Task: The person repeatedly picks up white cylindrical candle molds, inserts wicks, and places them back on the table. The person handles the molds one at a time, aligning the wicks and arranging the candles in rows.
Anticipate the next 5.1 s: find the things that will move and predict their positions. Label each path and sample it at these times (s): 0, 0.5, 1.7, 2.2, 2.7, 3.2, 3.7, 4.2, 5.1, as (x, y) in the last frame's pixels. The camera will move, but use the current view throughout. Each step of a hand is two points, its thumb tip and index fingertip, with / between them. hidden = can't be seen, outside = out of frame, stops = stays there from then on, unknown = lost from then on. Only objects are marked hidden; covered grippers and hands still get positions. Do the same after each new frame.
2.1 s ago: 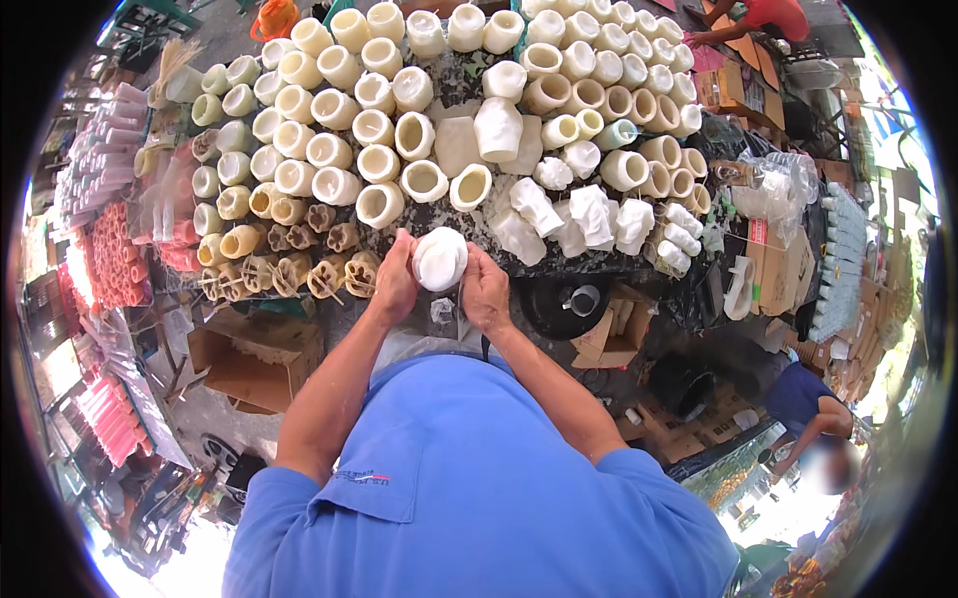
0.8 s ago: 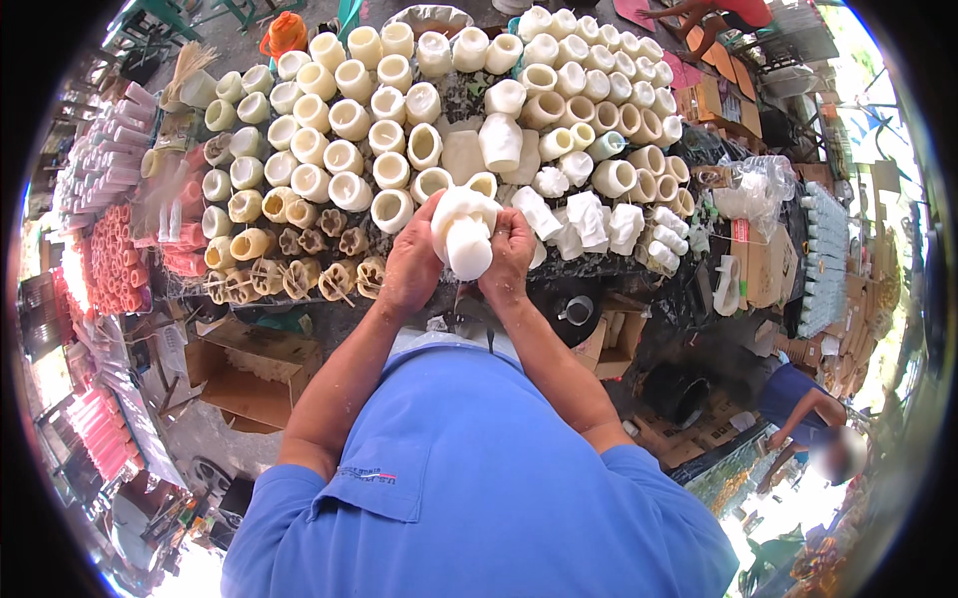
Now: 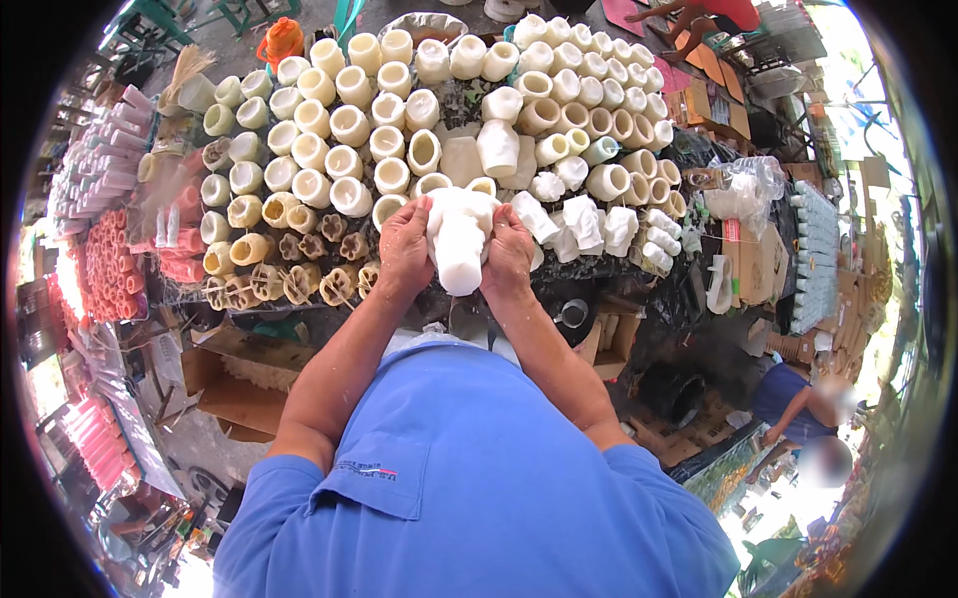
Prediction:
white flexible candle mold: (458, 218) (437, 208) (441, 276) (450, 291) (498, 284) (493, 269) (461, 257) (467, 237) (422, 253)
white sculpted candle: (460, 266) (459, 266) (600, 270) (597, 256) stops
left hand: (422, 197)/(443, 197) (415, 185)/(425, 198) (436, 255)/(422, 264) (448, 264)/(432, 269) (477, 245)/(473, 249) (484, 250)/(478, 234) (442, 257)/(438, 240) (471, 264)/(462, 238) (421, 239)/(410, 237)
right hand: (504, 203)/(482, 198) (501, 218)/(433, 219) (594, 253)/(607, 271) (582, 249)/(600, 264) (528, 278)/(502, 257) (495, 276)/(489, 247) (464, 263)/(468, 244) (482, 252)/(483, 233) (446, 297)/(450, 235)

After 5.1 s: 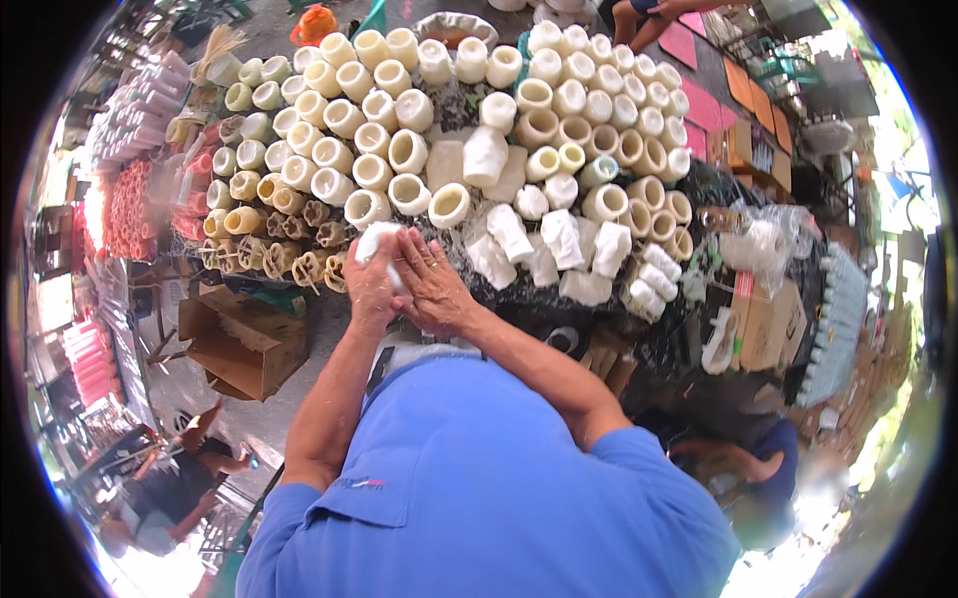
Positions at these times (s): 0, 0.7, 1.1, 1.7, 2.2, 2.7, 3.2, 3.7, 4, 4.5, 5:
white flexible candle mold: (380, 251) (446, 264) (439, 278) (424, 263) (410, 291) (434, 280) (416, 286) (425, 272) (437, 259) (407, 268) (411, 265)
left hand: (382, 238)/(377, 234) (380, 234)/(424, 233) (403, 245)/(428, 228) (362, 222)/(418, 229) (374, 227)/(412, 244) (415, 283)/(431, 267) (408, 276)/(419, 264) (422, 260)/(405, 269) (413, 274)/(426, 249) (401, 225)/(413, 242) (411, 254)/(420, 248)
right hand: (394, 298)/(407, 237) (433, 321)/(472, 252) (437, 271)/(451, 245) (441, 286)/(444, 252) (414, 286)/(414, 282) (424, 289)/(449, 275) (415, 287)/(433, 270) (420, 271)/(447, 261) (467, 250)/(443, 248) (382, 303)/(411, 272) (409, 306)/(413, 277)

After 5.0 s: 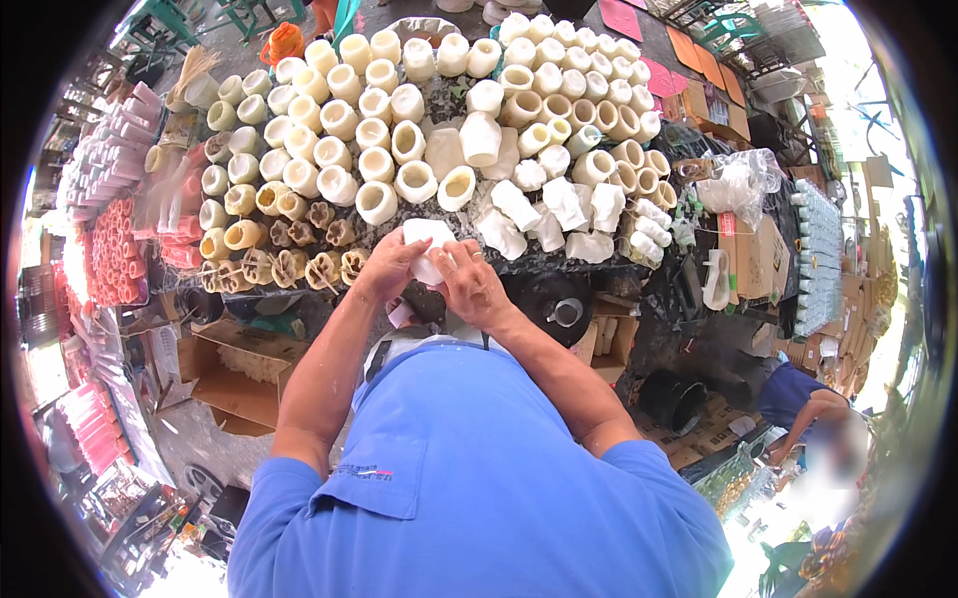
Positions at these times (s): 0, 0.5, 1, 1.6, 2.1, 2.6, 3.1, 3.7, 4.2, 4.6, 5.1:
white flexible candle mold: (428, 248) (467, 252) (479, 240) (447, 98) hidden hidden hidden (452, 109) stops
white flexible candle mold: (406, 103) (406, 103) (406, 103) (406, 103) (406, 103) (408, 109) (409, 110) (415, 103) (419, 85) (458, 180) (466, 249)
left hand: (429, 236)/(434, 231) (424, 230)/(421, 227) (405, 203)/(389, 232) (418, 234)/(407, 239) (393, 236)/(385, 242) (390, 243)/(382, 249) (362, 136)/(348, 118) (381, 124)/(375, 96) (387, 117)/(374, 89) (420, 170)/(446, 183) (432, 244)/(432, 243)
right hand: (435, 287)/(436, 256) (472, 254)/(474, 245) (485, 239)/(494, 215) (447, 112)/(462, 79) (427, 119)/(434, 81) (411, 122)/(419, 91) (414, 121)/(415, 93) (425, 108)/(418, 92) (444, 95)/(427, 69) (467, 205)/(470, 156) (459, 273)/(481, 234)

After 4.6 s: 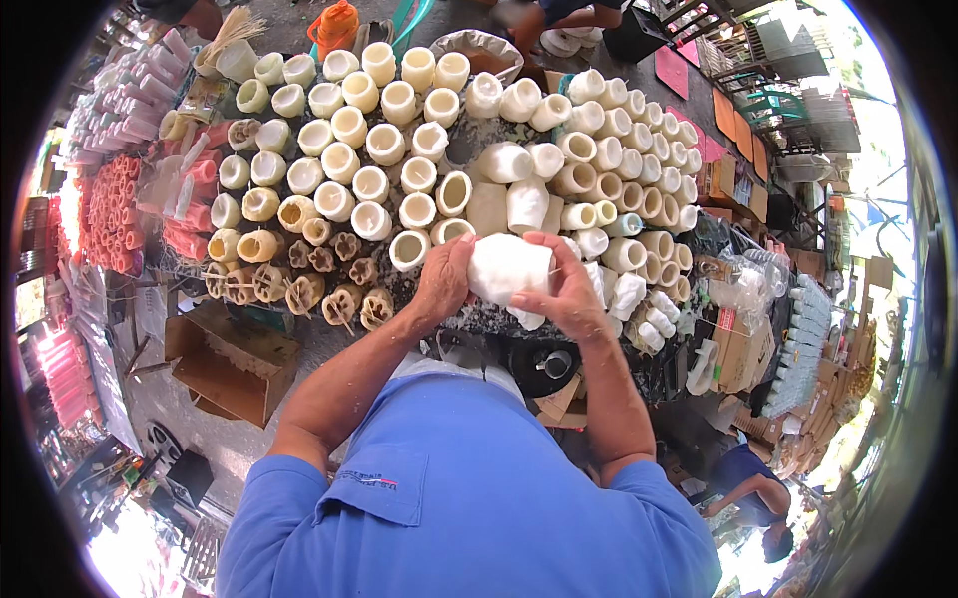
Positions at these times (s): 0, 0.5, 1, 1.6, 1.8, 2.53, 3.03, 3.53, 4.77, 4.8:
white flexible candle mold: (509, 271) (488, 312) (453, 302) (464, 299) (463, 297) (459, 298) (452, 298) (475, 312) (458, 303) (457, 305)
left hand: (469, 239)/(489, 254) (452, 292)/(451, 289) (459, 305)/(444, 283) (455, 293)/(455, 281) (461, 301)/(457, 284) (437, 284)/(433, 288) (432, 274)/(425, 279) (465, 300)/(467, 294) (431, 277)/(437, 289) (435, 280)/(434, 290)
right hand: (514, 300)/(524, 242) (480, 341)/(507, 304) (463, 315)/(473, 288) (480, 299)/(485, 288) (477, 300)/(478, 285) (484, 299)/(481, 300) (474, 299)/(472, 306) (493, 312)/(484, 298) (528, 297)/(468, 294) (523, 301)/(468, 296)

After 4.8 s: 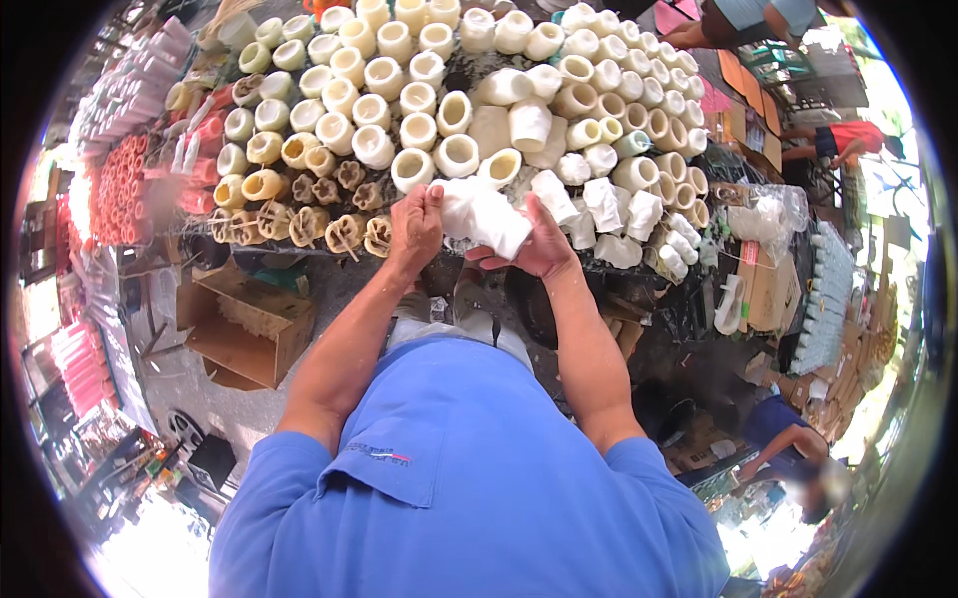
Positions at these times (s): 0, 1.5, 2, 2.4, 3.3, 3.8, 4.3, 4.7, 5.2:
white flexible candle mold: (461, 208) (510, 218) (503, 239) (493, 216) (484, 228) (521, 177) (513, 93) (468, 66) (461, 72)
white sculpted candle: (504, 229) (624, 199) stops
left hand: (439, 188)/(439, 202) (473, 184)/(479, 191) (498, 207)/(484, 203) (477, 225)/(472, 199) (486, 247)/(471, 220) (476, 173)/(495, 174) (503, 118)/(482, 114) (444, 133)/(431, 128) (426, 141)/(417, 138)
right hand: (530, 198)/(475, 205) (607, 202)/(638, 188) (492, 246)/(493, 218) (499, 217)/(512, 218) (490, 238)/(493, 216) (545, 235)/(535, 196) (512, 104)/(533, 83) (473, 61)/(482, 55) (471, 33)/(483, 21)

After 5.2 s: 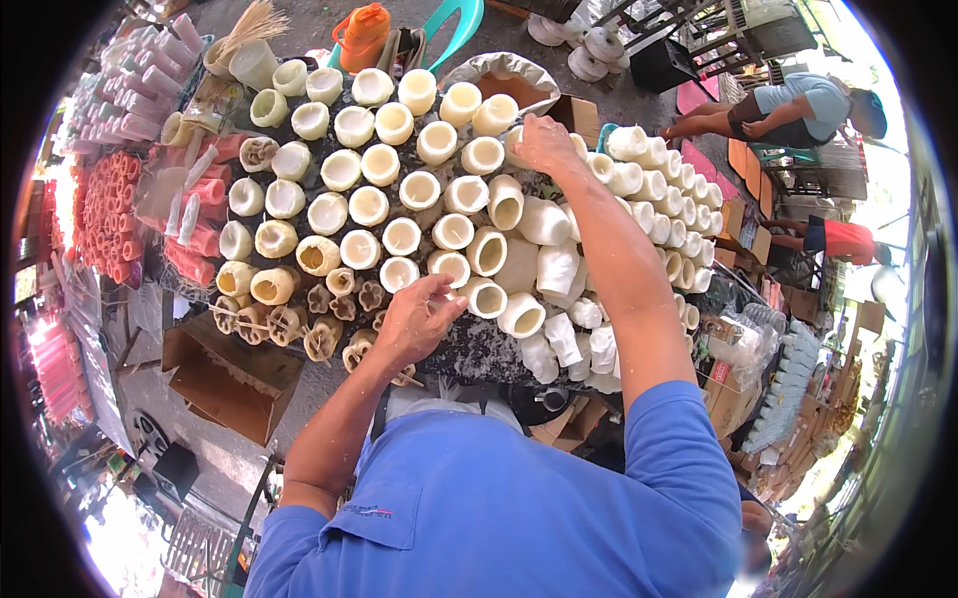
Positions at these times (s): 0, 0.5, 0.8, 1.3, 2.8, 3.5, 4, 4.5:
white flexible candle mold: (522, 145) (523, 146) (527, 155) (555, 162) (537, 381) (525, 403) (479, 354) (480, 353)
left hand: (462, 301)/(448, 282) (450, 306)/(437, 287) (458, 300)/(444, 280) (474, 274)/(459, 251) (510, 348)/(513, 361) (507, 416)/(504, 369) (476, 367)/(462, 338) (472, 358)/(467, 338)
right hand: (517, 145)/(531, 130) (525, 147)/(540, 133) (527, 167)/(543, 145) (548, 192)/(572, 168) (532, 398)/(550, 366) (520, 406)/(541, 381) (483, 362)/(488, 344) (493, 359)/(491, 350)

